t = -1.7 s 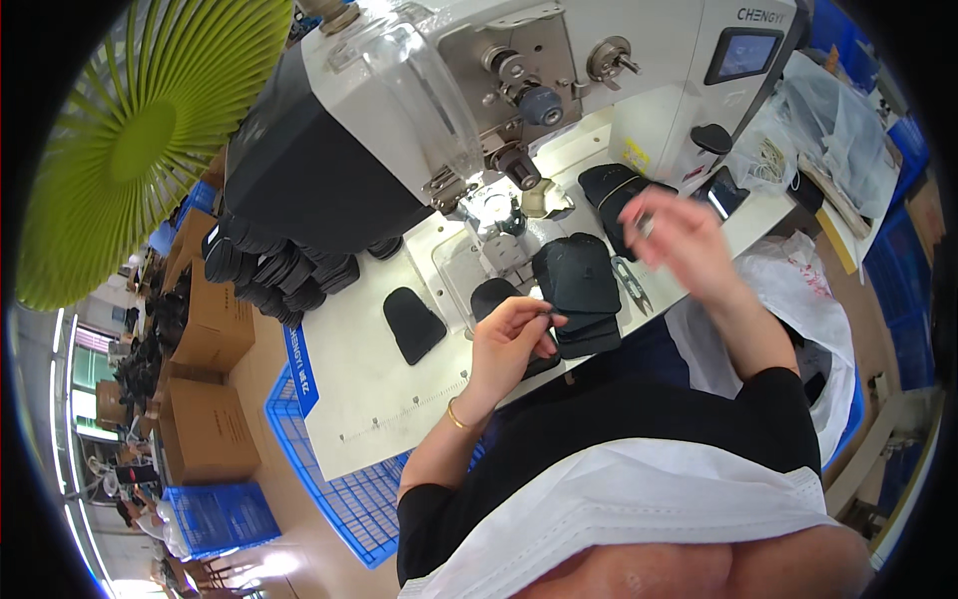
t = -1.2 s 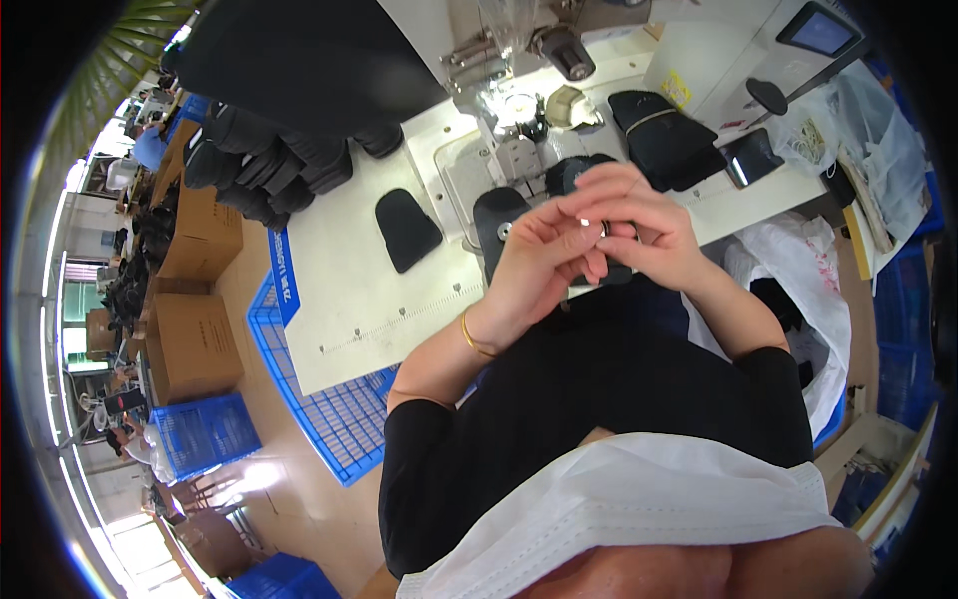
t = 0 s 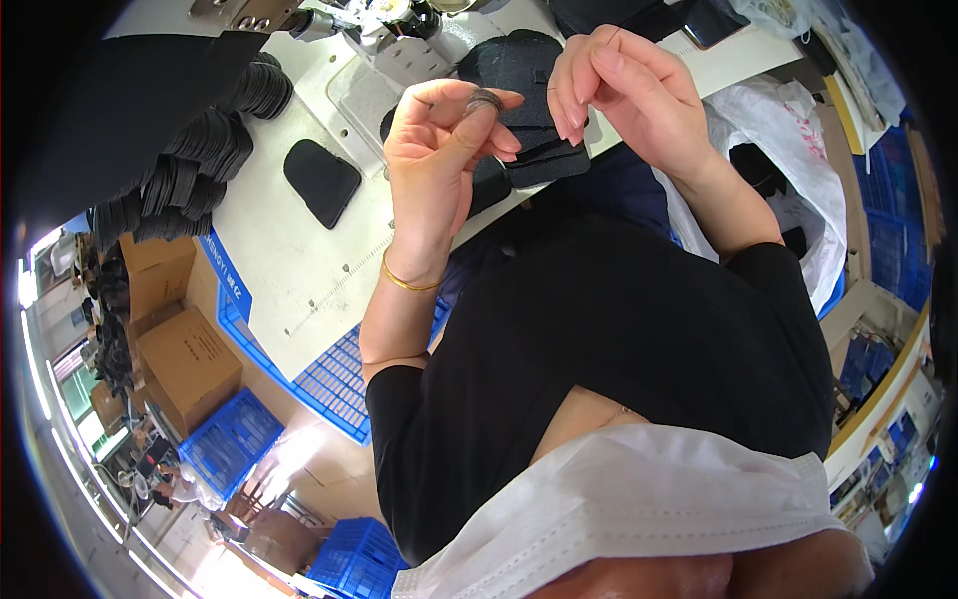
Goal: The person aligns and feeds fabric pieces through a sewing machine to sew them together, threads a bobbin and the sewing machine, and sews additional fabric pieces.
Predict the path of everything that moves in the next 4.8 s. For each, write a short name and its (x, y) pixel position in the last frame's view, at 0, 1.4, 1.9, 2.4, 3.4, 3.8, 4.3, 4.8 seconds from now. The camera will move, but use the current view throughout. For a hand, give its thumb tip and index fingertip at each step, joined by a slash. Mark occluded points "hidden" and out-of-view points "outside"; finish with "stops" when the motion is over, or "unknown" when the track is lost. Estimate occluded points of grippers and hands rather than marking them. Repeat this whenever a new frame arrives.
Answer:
bobbin wound with black thread: (482, 103) (477, 116) (538, 148) hidden hidden hidden hidden hidden
metal thread snips: (601, 97) (601, 97) (601, 97) (601, 97) (612, 141) (538, 179) (472, 31) (504, 34)
left hand: (480, 108)/(467, 88) (467, 117)/(461, 97) (520, 141)/(542, 126) (530, 219)/(552, 200) (518, 234)/(534, 219) (522, 240)/(541, 224) (498, 237)/(521, 214) (484, 213)/(500, 191)
right hand: (610, 47)/(592, 93) (643, 25)/(615, 68) (574, 19)/(556, 66) (645, 76)/(618, 106) (635, 149)/(619, 133) (570, 191)/(558, 175) (488, 44)/(483, 24) (535, 48)/(529, 30)

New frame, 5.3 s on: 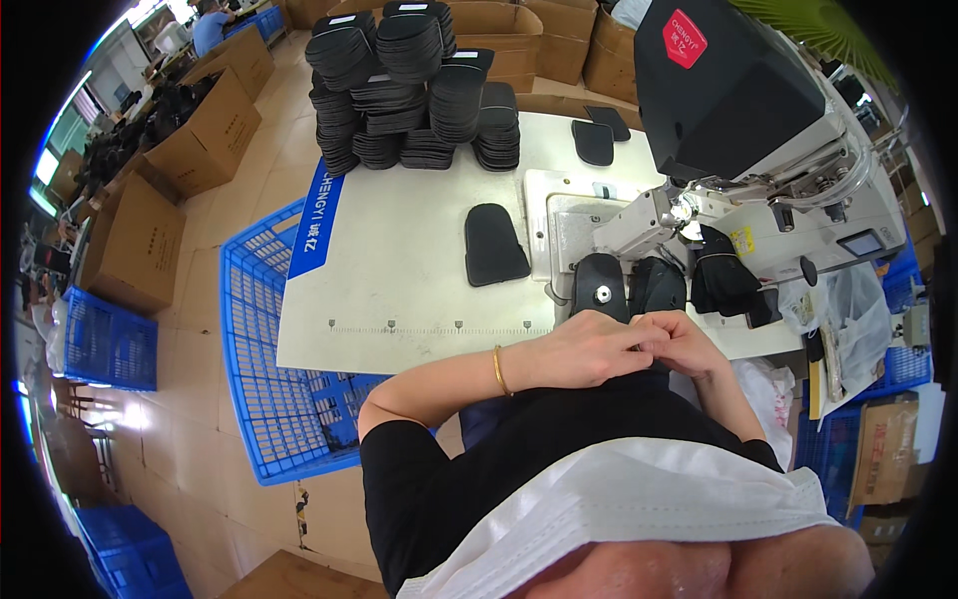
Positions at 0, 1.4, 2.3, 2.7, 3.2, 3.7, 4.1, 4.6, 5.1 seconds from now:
left hand: (631, 361)/(642, 355) (623, 362)/(639, 354) (625, 337)/(640, 328) (612, 330)/(626, 323) (612, 324)/(629, 315) (605, 163)/(608, 150) (620, 152)/(630, 156) (595, 145)/(604, 141) (594, 166)/(590, 150)
right hand: (646, 342)/(630, 340) (713, 221)/(706, 209) (669, 196)/(660, 187) (672, 208)/(662, 195) (671, 212)/(667, 209) (676, 223)/(679, 204) (662, 174)/(670, 160) (709, 185)/(694, 190) (586, 308)/(586, 293)

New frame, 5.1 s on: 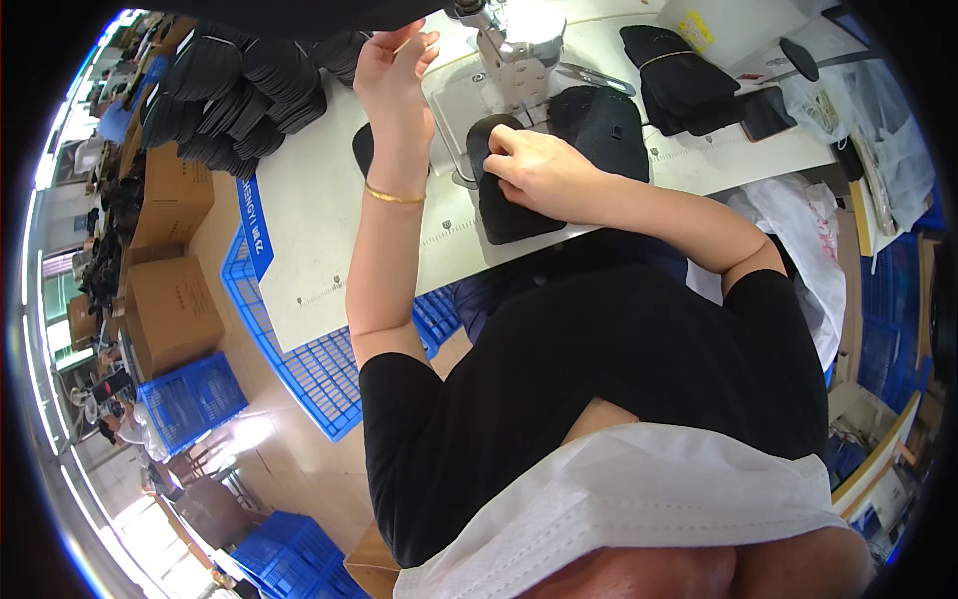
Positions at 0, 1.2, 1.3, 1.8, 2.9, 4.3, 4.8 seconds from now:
metal thread snips: (596, 78) (596, 78) (596, 78) (596, 78) (596, 78) (539, 67) (697, 15)
left hand: (420, 36)/(410, 22) outside (746, 19)/outside (711, 48)/(707, 13) outside (644, 15)/(650, 12) (682, 44)/(686, 47)

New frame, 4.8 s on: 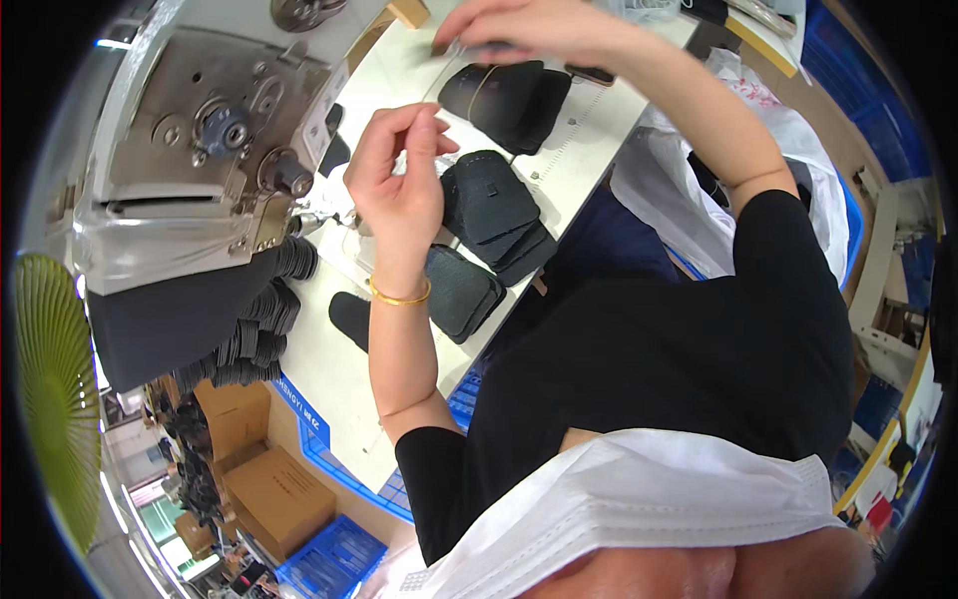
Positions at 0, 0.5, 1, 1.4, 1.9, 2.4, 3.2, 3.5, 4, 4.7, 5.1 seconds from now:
metal thread snips: (448, 48) (413, 120) (397, 160) (392, 160) (385, 161) (376, 162) stops
black rounded fabric piece: (350, 317) (350, 317) (350, 317) (359, 324) (336, 315) (336, 261) (326, 258) (320, 249) (316, 250) (294, 244) (286, 252)
left hand: (426, 115)/(434, 111) (448, 122)/(457, 120) (504, 424)/(507, 422) (365, 316)/(349, 337) (341, 295)/(324, 290) (324, 229)/(313, 221) (368, 251)/(333, 241) (364, 251)/(352, 247) (369, 253)/(365, 244) (350, 247)/(341, 231) (341, 241)/(338, 221)
right hand: (451, 44)/(449, 56) (388, 12)/(403, 16) (371, 151)/(366, 159) (383, 109)/(373, 99) (396, 208)/(389, 191) (382, 228)/(393, 243) (375, 236)/(390, 251) (374, 230)/(386, 248) (372, 234)/(390, 250) (363, 227)/(369, 242) (373, 223)/(376, 239)

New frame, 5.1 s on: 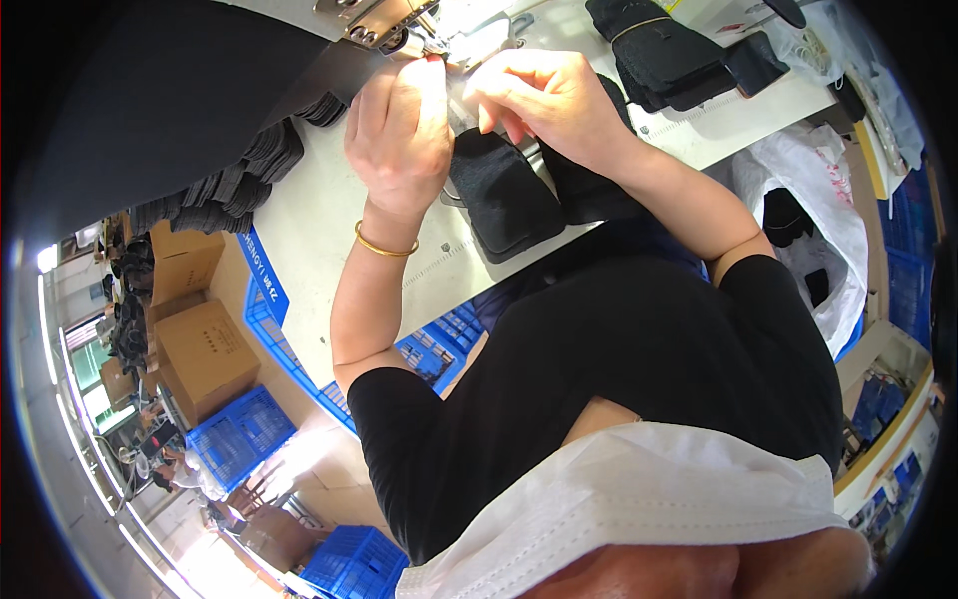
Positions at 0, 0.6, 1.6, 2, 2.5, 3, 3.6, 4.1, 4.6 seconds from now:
black rounded fabric piece: (359, 69) (446, 105) (424, 108) (376, 94) (339, 105) (450, 110) (430, 107) (421, 97) (428, 90)
left hand: (422, 90)/(439, 64) (416, 118)/(427, 85) (464, 137)/(477, 121) (440, 110)/(448, 93) (421, 85)/(435, 63) (433, 90)/(438, 60) (442, 162)/(459, 132) (446, 144)/(478, 104) (461, 134)/(454, 95)
right hand: (485, 86)/(474, 106) (474, 113)/(470, 127) (507, 121)/(498, 138) (480, 84)/(480, 116) (486, 89)/(473, 107) (488, 96)/(479, 114) (480, 133)/(472, 144) (494, 105)/(474, 131) (482, 92)/(472, 119)

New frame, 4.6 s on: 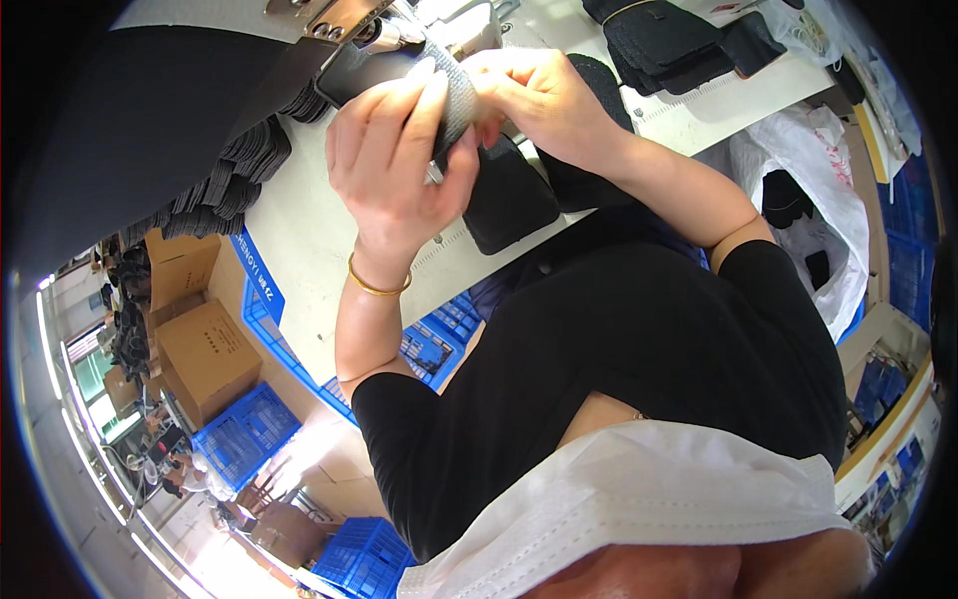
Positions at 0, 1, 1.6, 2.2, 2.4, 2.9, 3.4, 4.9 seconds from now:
black rounded fabric piece: (506, 198) (506, 198) (499, 183) (467, 178) (435, 166) (426, 151) (401, 108) (348, 63)
black fabric piece with small loop: (599, 93) (572, 108) (548, 145) (496, 96) (437, 98) (421, 89) (406, 99) hidden
left hand: (447, 122)/(438, 82) (429, 122)/(388, 119) (495, 173)/(446, 138) (462, 154)/(451, 127) (437, 142)/(415, 120) (425, 136)/(389, 115) (390, 72)/(363, 56) (400, 81)/(414, 54)
right hand: (468, 78)/(459, 106) (586, 138)/(606, 95) (573, 129)/(572, 104) (528, 104)/(526, 65) (513, 138)/(505, 127) (525, 144)/(520, 138) (485, 93)/(487, 118) (465, 72)/(456, 100)

